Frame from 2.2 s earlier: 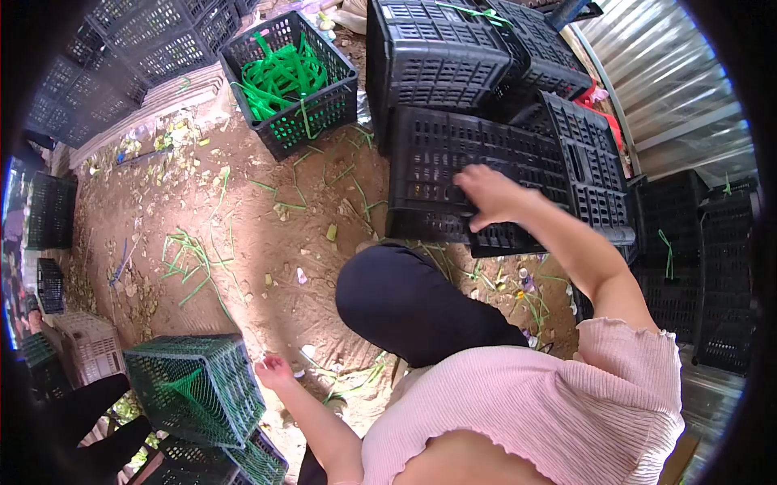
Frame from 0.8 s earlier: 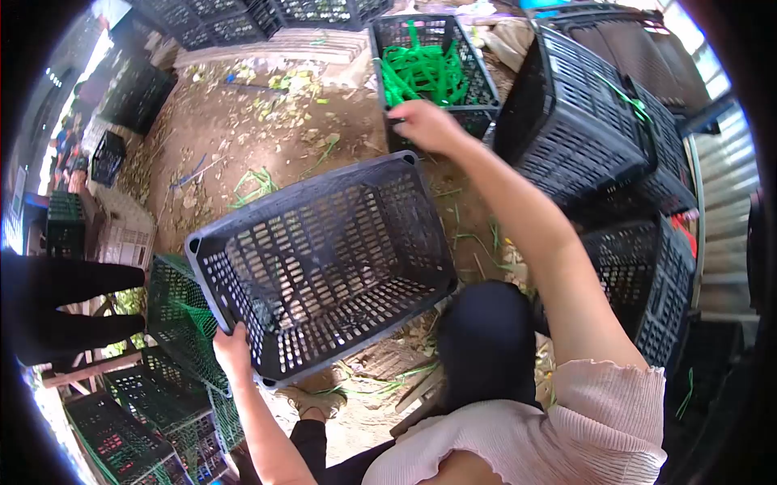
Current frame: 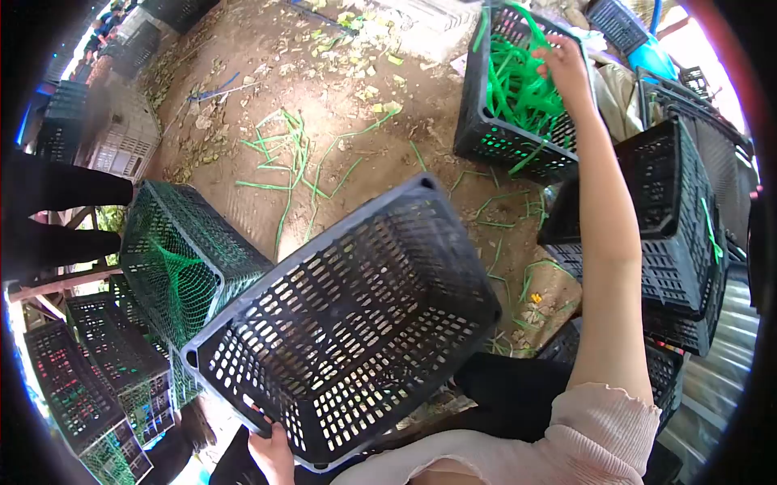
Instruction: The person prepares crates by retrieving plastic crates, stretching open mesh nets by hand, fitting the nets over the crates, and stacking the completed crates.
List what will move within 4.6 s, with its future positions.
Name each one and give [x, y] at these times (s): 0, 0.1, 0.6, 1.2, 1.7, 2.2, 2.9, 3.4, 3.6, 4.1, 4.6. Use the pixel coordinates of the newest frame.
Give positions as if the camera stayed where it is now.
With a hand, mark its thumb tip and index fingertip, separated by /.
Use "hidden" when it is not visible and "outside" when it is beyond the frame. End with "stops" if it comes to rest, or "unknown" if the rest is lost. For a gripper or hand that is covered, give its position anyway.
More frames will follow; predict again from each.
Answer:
black plastic crate: [342, 325] [340, 334] [324, 403] stops
green mesh net: [534, 42] [585, 56] outside outside outside outside outside outside outside outside outside
left hand: [274, 427]/[260, 410] [275, 422]/[270, 413] outside/[216, 471] outside [128, 444]/[124, 432] outside outside outside outside outside outside
right hand: [541, 47]/[538, 43] [587, 21]/[583, 7] outside unknown

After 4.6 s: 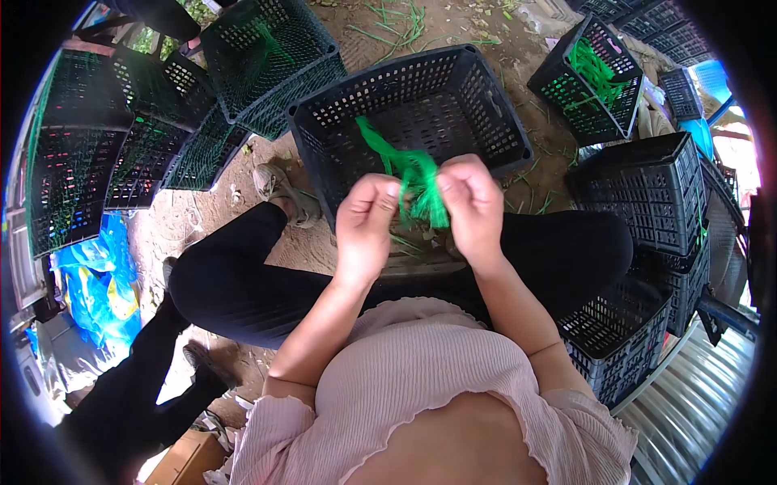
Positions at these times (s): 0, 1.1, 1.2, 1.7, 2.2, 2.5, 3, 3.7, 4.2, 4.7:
black plastic crate: [410, 131] [410, 131] [410, 131] [410, 131] [431, 147] [435, 139] stops
green mesh net: [413, 179] [380, 170] [378, 158] [426, 169] [440, 177] [461, 129] [465, 142] [472, 136] [442, 117] [423, 100]
left hand: [386, 182]/[399, 190] [282, 155]/[293, 156] [225, 157]/[226, 165] [238, 175]/[243, 176] [309, 145]/[318, 152] [262, 133]/[260, 138] [241, 148]/[244, 155] [346, 107]/[363, 81] [275, 119]/[294, 122] [310, 115]/[316, 127]
right hand: [440, 178]/[441, 176] [453, 191]/[455, 181] [494, 157]/[493, 160] [588, 127]/[584, 136] [540, 151]/[546, 167] [633, 141]/[628, 146] [620, 135]/[613, 140] [562, 106]/[557, 111] [560, 86]/[561, 95] [525, 85]/[540, 100]

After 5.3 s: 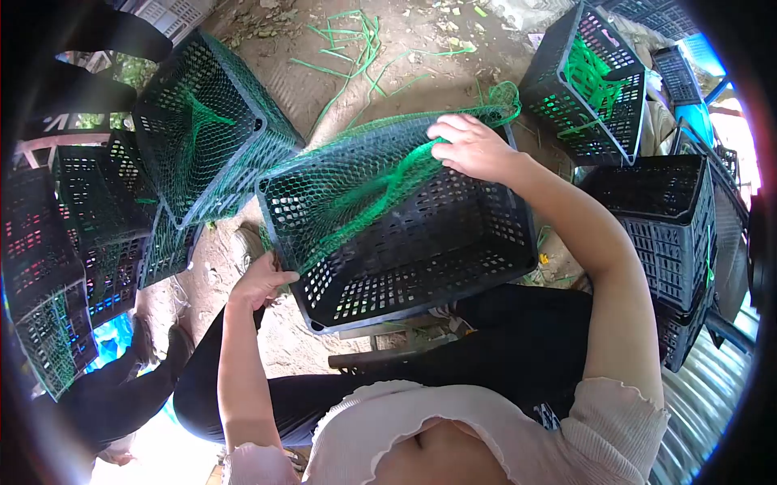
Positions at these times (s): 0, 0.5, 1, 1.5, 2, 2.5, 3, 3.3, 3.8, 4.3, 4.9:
black plastic crate: [398, 224] [398, 224] [398, 224] [401, 220] [386, 204] [392, 216] [396, 221] [397, 224] [388, 221] [142, 107] [157, 133]
green mesh net: [376, 188] [414, 212] [409, 228] [412, 237] [405, 232] [408, 225] [409, 219] [408, 228] [404, 234] [104, 106] [125, 108]
left hand: [300, 272]/[291, 259] [264, 248]/[268, 259] [281, 328]/[285, 338] [263, 237]/[283, 232] [245, 195]/[247, 195] [286, 202]/[292, 202] [311, 293]/[322, 289] [316, 278]/[326, 268] [300, 287]/[306, 268] [134, 309]/[136, 288] [203, 204]/[220, 204]
right hand: [446, 161]/[435, 149] [560, 243]/[559, 238] [532, 282]/[531, 272] [528, 197]/[527, 190] [497, 107]/[494, 121] [474, 118]/[474, 119] [521, 212]/[512, 209] [533, 233]/[520, 230] [537, 240]/[530, 209] [537, 158]/[519, 19] [692, 361]/[700, 350]

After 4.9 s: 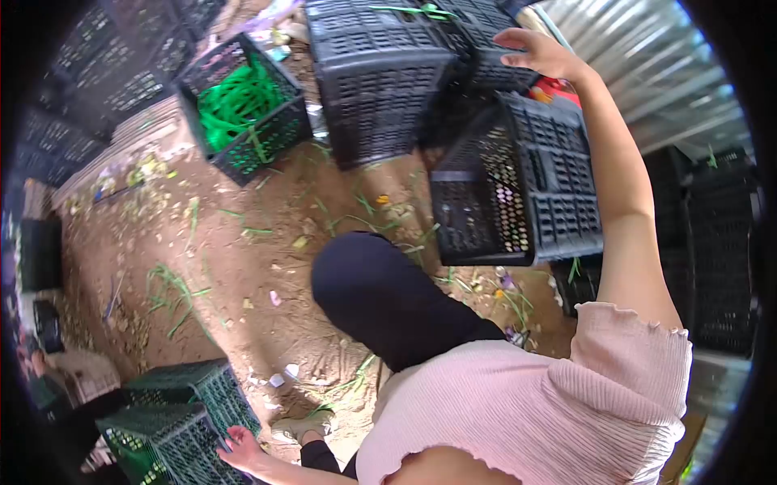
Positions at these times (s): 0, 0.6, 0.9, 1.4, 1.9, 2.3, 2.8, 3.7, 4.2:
black plastic crate: [516, 182] [511, 257] [450, 263] [156, 310] [208, 281] [256, 293] [262, 299] [274, 326] [283, 323]
thin green tie strap: [257, 145] [257, 145] [257, 145] [257, 145] [257, 145] [268, 159] hidden hidden hidden
left hand: [213, 446]/[223, 438] [494, 295]/[469, 274] [418, 342]/[418, 342] [77, 383]/[98, 360] [275, 282]/[251, 263] [323, 305]/[317, 288] [328, 312]/[313, 292] [337, 330]/[329, 315] [349, 335]/[337, 313]
right hand: [503, 60]/[498, 40] [501, 110]/[503, 101] [695, 82]/[656, 24] [257, 226]/[237, 174] [272, 145]/[278, 143] [282, 178]/[285, 173] [218, 132]/[223, 129] [251, 154]/[240, 125] [229, 130]/[231, 130]

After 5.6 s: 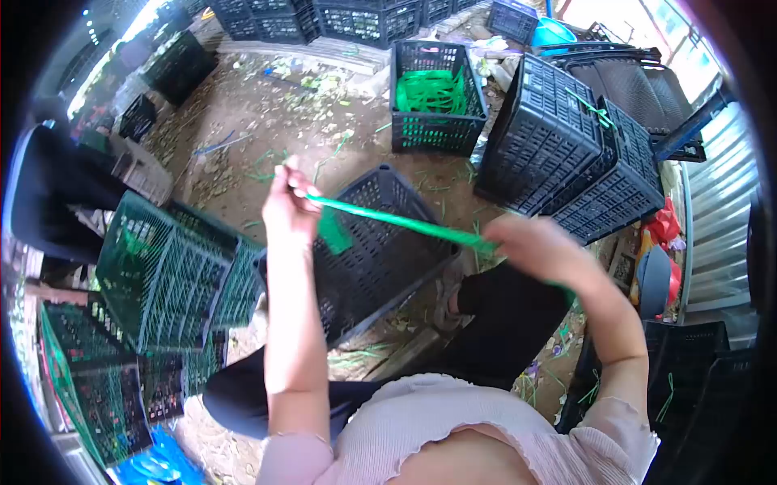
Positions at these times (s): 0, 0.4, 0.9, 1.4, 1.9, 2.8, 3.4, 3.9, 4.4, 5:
green mesh net: [401, 222] [312, 276] [295, 316] [288, 329] [313, 314] [316, 318] [318, 298] [299, 290] [331, 256] [339, 246]
left hand: [278, 167]/[294, 161] [162, 263]/[174, 242] [294, 320]/[269, 299] [311, 322]/[308, 309] [305, 334]/[312, 327] [301, 320]/[300, 321] [246, 318]/[252, 323] [167, 307]/[174, 310] [201, 299]/[210, 309] [219, 332]/[220, 317]
right hand: [507, 254]/[498, 244] [531, 190]/[525, 185] [301, 303]/[301, 296] [309, 301]/[310, 301] [321, 317]/[318, 312] [332, 327]/[329, 327] [405, 214]/[398, 218] [455, 213]/[454, 211] [460, 172]/[463, 177] [461, 128]/[473, 153]

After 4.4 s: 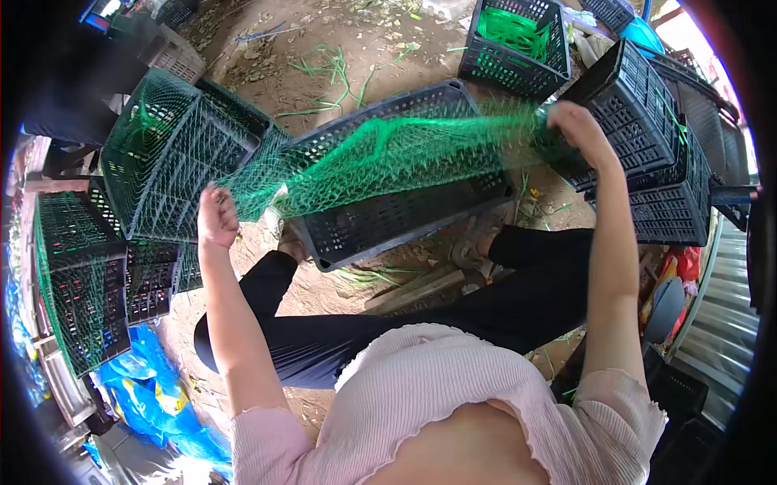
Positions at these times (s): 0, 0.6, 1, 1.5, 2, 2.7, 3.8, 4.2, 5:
black plastic crate: [395, 176] [395, 176] [395, 176] [395, 176] [395, 176] [395, 176] [422, 175] [420, 177] [279, 25]
green mesh net: [388, 155] [393, 149] [399, 117] [404, 92] [409, 150] [425, 147] [438, 195] [438, 195] [323, 2]
left hand: [212, 181]/[221, 195] [224, 223]/[230, 206] [291, 153]/[296, 149] [226, 147]/[224, 145] [308, 234]/[316, 238] [366, 242]/[375, 245] [304, 207]/[316, 204] [319, 195]/[333, 205] [210, 186]/[212, 171]
right hand: [552, 114]/[552, 121] [552, 75]/[556, 104] [515, 56]/[516, 86] [520, 47]/[523, 72] [522, 123]/[534, 137] [512, 104]/[512, 97] [524, 139]/[524, 138] [488, 117]/[486, 115] unknown

